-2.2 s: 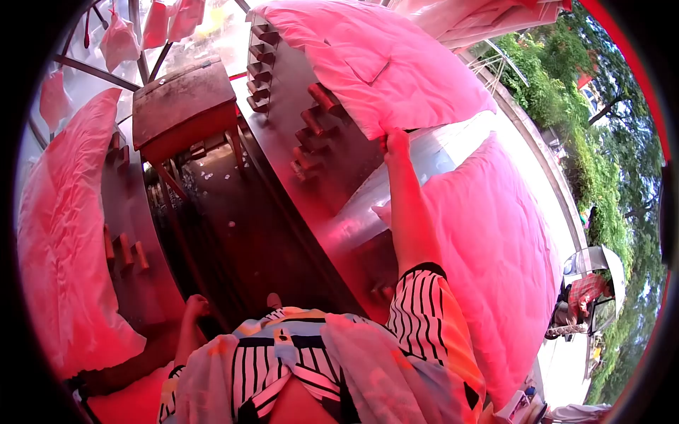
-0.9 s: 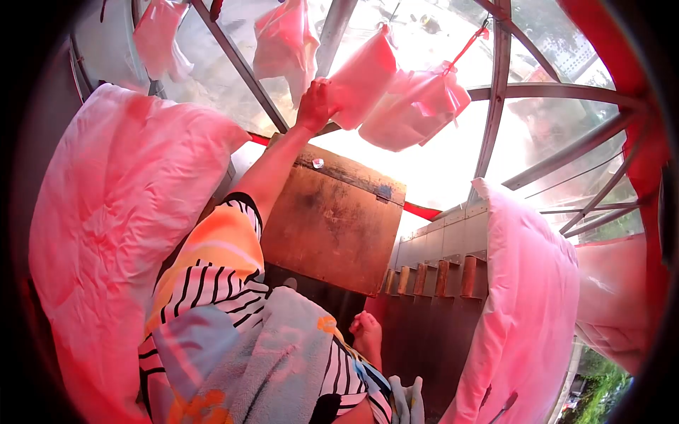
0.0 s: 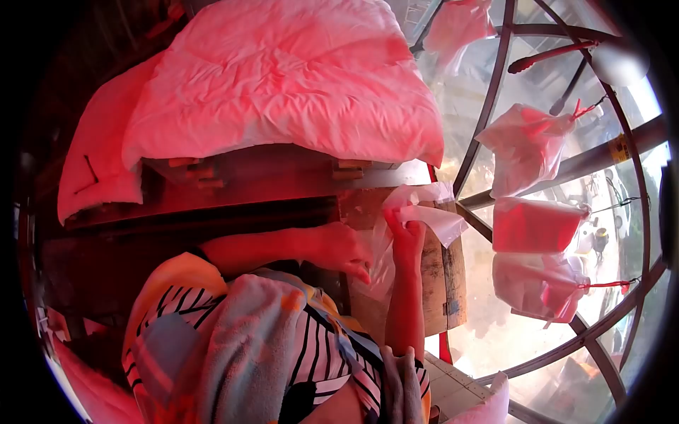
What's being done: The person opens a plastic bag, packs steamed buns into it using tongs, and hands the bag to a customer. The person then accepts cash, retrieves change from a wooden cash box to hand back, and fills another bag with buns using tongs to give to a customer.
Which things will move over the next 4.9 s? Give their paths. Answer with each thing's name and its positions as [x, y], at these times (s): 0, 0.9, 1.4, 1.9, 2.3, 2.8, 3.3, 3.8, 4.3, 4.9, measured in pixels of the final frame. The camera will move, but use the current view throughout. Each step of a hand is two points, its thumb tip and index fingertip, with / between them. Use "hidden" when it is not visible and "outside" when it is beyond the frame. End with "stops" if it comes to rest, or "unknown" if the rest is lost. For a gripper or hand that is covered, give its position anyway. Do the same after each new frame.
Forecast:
clear plastic bag: [408, 223] [152, 236] [134, 238] [136, 226] [144, 224] [149, 254] [137, 256] [126, 279] [119, 265] [106, 196]
metal serving tongs: [87, 175] [87, 175] [87, 175] [87, 175] [87, 175] [87, 175] [87, 175] [87, 175] [86, 161] [431, 110]
left hand: [366, 265]/[379, 250] [137, 217]/[141, 211] [117, 241]/[120, 240] [123, 230]/[125, 228] [125, 274]/[123, 272] [138, 274]/[134, 270] [136, 286]/[137, 283] [133, 294]/[132, 288] [119, 276]/[118, 269] [92, 216]/[90, 206]
right hand: [390, 210]/[389, 204] [151, 207]/[148, 195] [129, 226]/[129, 226] [127, 205]/[134, 209] [153, 172]/[151, 177] [135, 220]/[137, 219] [139, 228]/[143, 227] [86, 184]/[85, 169] [88, 168]/[90, 160] [416, 110]/[440, 126]

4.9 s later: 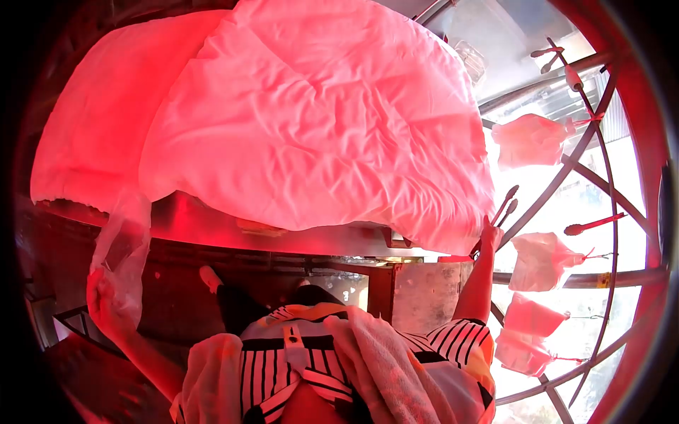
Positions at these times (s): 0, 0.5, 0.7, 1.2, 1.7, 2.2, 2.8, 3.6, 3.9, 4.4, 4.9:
clear plastic bag: [123, 254] [356, 277] [425, 259] [539, 192] [467, 164] [467, 163] [476, 152] [479, 149] [459, 138] [460, 130] [454, 125]
metal serving tongs: [496, 219] [435, 84] [207, 86] [469, 133] [454, 130] [431, 128] [502, 208] [445, 160] [478, 176] [464, 109] [456, 115]
wrinkled white quilt: [329, 122] [325, 130] [320, 104] stops
twisted steamed bun: hidden hidden [446, 111] [446, 111] [451, 112] [439, 126] [515, 180] [447, 142] [442, 146] [453, 138] [449, 130]
twisted steamed bun: hidden hidden [432, 103] [432, 103] [432, 103] [432, 103] [507, 140] [447, 124] [445, 132] [453, 124] [449, 118]
twisted steamed bun: hidden hidden [455, 104] [455, 104] [455, 104] [455, 104] [455, 104] [455, 104] [455, 104] [454, 102] [439, 106]
left hand: [104, 288]/[98, 271] [298, 373]/[302, 384] [395, 310]/[413, 317] [545, 141]/[556, 139] [447, 164]/[459, 163] [448, 165]/[459, 163] [466, 153]/[480, 123] [470, 181]/[484, 147] [444, 142]/[443, 106] [445, 156]/[446, 125] [439, 153]/[438, 122]
right hand: [485, 215]/[495, 231] [449, 74]/[456, 75] [292, 93]/[287, 76] [472, 157]/[483, 146] [463, 152]/[464, 146] [445, 149]/[453, 138] [505, 216]/[495, 204] [446, 177]/[445, 179] [497, 204]/[486, 198] [461, 125]/[465, 131] [462, 136]/[469, 132]

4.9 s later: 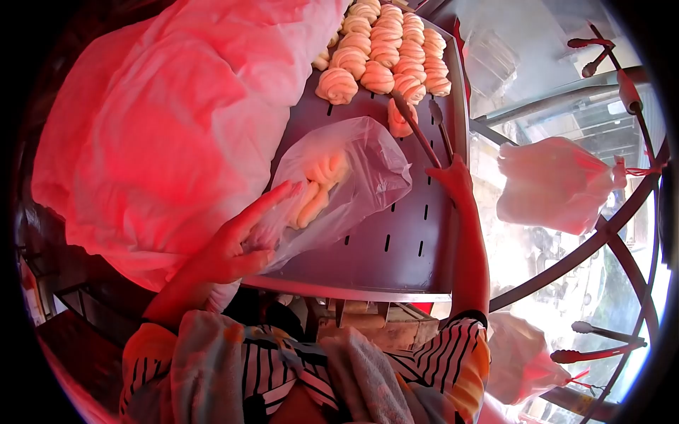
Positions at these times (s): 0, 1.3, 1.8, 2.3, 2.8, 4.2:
clear plastic bag: [334, 185] [327, 192] [327, 205] [330, 220] [263, 207] [285, 343]
metal serving tongs: [430, 132] [433, 193] [429, 168] [372, 178] [338, 138] [408, 112]
twisted steamed bun: [327, 169] [306, 181] [316, 218] hidden hidden hidden
twisted steamed bun: [401, 117] [408, 158] [428, 163] [352, 175] [300, 169] [318, 325]
twisted steamed bun: [410, 88] [410, 88] [413, 124] [324, 170] [282, 172] [297, 248]
left hand: [267, 255]/[285, 186] [254, 263]/[277, 194] [272, 256]/[282, 171] [291, 248]/[319, 180] [221, 218]/[233, 144] [224, 311]/[218, 302]
right hand: [430, 169]/[447, 162] [431, 225]/[456, 205] [437, 204]/[449, 196] [422, 184]/[405, 149] [347, 195]/[361, 177] [418, 151]/[441, 138]

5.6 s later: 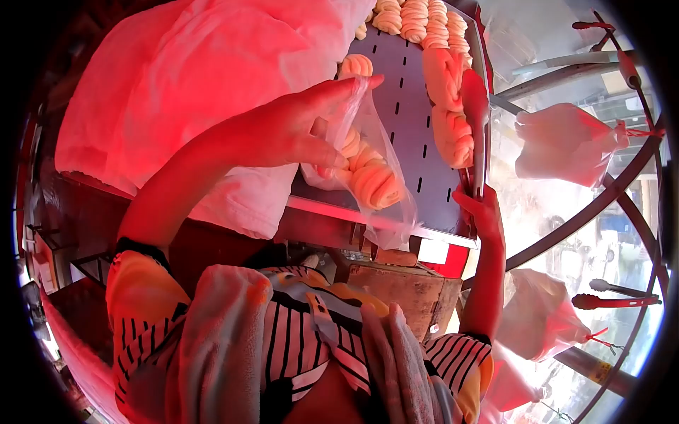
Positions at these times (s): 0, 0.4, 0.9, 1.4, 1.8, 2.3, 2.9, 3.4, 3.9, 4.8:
clear plastic bag: [366, 170] [362, 190] [349, 188] [365, 207] [327, 270] [106, 297] [105, 259] [116, 247] [129, 329] [65, 281]
metal serving tongs: [475, 143] [385, 181] [428, 169] [484, 163] [516, 125] [103, 162] [559, 211] [502, 221] [144, 186] hidden
wrinkled white quilt: [233, 95] [233, 95] [233, 95] [233, 95] [233, 95] [237, 84] [320, 68] [302, 82] stops
twisted steamed bun: [377, 184] [374, 200] [372, 217] hidden hidden hidden hidden hidden hidden hidden
twisted steamed bun: [453, 138] [365, 173] [346, 191] hidden hidden hidden hidden hidden hidden hidden
twisted steamed bun: [443, 76] [348, 162] [323, 169] hidden hidden hidden hidden hidden hidden hidden
left hand: [337, 160]/[366, 88] [328, 167]/[365, 99] [318, 151]/[349, 93] [423, 204]/[428, 196] [55, 147]/[33, 215] [67, 291]/[69, 292] [68, 259]/[69, 258] [65, 245]/[64, 253] [96, 329]/[100, 337] [57, 279]/[56, 276]
right hand: [456, 193]/[461, 195] [402, 212]/[423, 190] [394, 219]/[415, 213] [443, 192]/[443, 177] [475, 170]/[476, 166] [142, 178]/[145, 144] [493, 164]/[504, 161] [453, 255]/[463, 261] [170, 209]/[178, 188] [85, 200]/[85, 188]

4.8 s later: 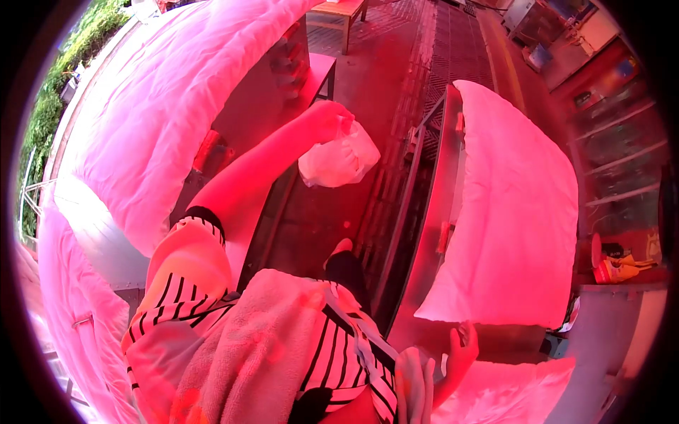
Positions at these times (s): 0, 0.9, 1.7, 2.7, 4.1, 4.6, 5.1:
clear plastic bag: [339, 157] [348, 30] outside outside outside outside outside
left hand: [348, 124]/[352, 123] outside outside outside outside outside outside
right hand: [456, 332]/[467, 322] [419, 79]/[420, 85] outside outside outside outside outside

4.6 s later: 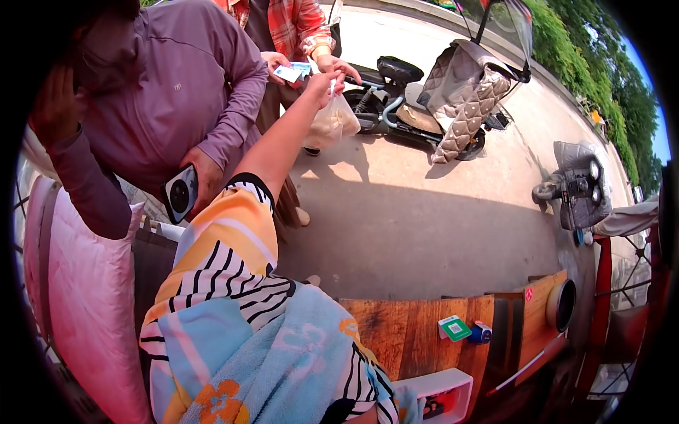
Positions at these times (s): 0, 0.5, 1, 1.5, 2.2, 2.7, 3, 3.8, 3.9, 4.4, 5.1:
clear plastic bag: [330, 120] [380, 140] [380, 140] hidden hidden hidden hidden hidden hidden hidden hidden
paper banknote: [293, 72] [326, 123] [261, 342] outside outside hidden hidden hidden hidden hidden hidden
wooden cash box lid: hidden hidden hidden hidden [57, 324] [57, 324] [57, 324] [57, 338] hidden hidden hidden
left hand: [341, 69]/[345, 78] [318, 115]/[329, 115] [269, 330]/[272, 325] outside outside unknown
right hand: [369, 361]/[367, 362] [368, 357]/[366, 357] [273, 345]/[274, 325] outside outside unknown

